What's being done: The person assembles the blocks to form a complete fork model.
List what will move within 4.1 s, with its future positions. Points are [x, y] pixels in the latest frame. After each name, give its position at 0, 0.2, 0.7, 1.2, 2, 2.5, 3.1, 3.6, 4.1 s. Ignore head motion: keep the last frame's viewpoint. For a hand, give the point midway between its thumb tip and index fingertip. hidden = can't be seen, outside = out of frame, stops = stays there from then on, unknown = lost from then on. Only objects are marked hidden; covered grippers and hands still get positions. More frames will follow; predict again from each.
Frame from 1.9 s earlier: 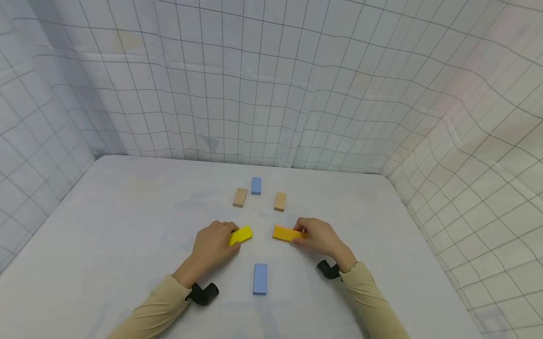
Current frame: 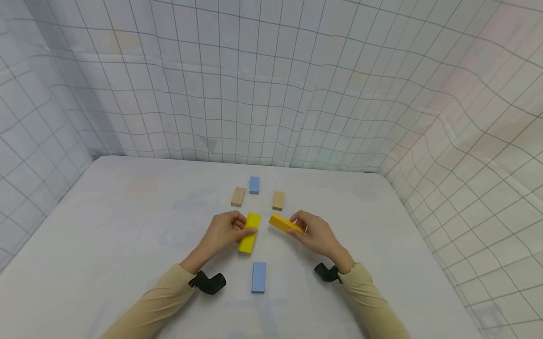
left hand: [243, 229] [246, 228] [249, 228] [248, 230] [246, 230] [245, 227] [248, 242] stops

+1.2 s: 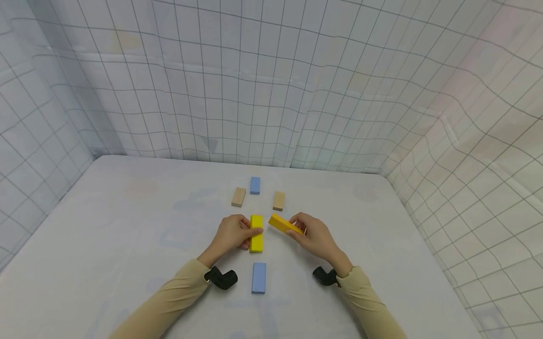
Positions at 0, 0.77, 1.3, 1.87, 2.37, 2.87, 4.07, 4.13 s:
orange block: [286, 226] [285, 227] [284, 226] [285, 225] [283, 224] [279, 221] [258, 212] [257, 212]
left hand: [248, 230] [246, 230] [245, 227] [249, 242] stops
right hand: [279, 229] [278, 230] [278, 229] [278, 228] [276, 226] [272, 223] [252, 212] [251, 211]

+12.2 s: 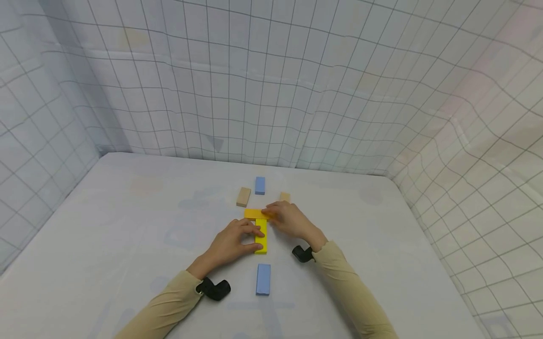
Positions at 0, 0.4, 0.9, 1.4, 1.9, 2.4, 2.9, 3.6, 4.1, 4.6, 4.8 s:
blue block: [263, 280] [263, 280] [263, 280] [263, 280] [263, 279] [263, 278] [263, 276] [261, 272] [261, 269] stops
right hand: [258, 216] [262, 220] [266, 243] [257, 277] [255, 286] [254, 284] [254, 283] [253, 278] [252, 275] stops

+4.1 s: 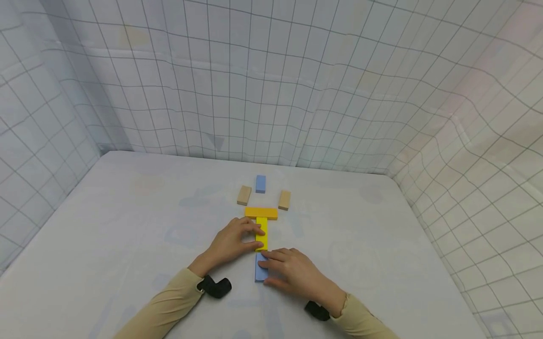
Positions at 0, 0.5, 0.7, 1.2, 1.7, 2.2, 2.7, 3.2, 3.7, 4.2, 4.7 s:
left hand: [254, 240] [254, 240] [255, 240] [254, 240] [254, 240] [254, 240] [255, 240] [255, 240] [255, 240] [255, 244] [256, 251]
right hand: [253, 273] [252, 271] [252, 271] [252, 271] [252, 270] [252, 269] [253, 269] [253, 269] [254, 269] [261, 265] [262, 264]

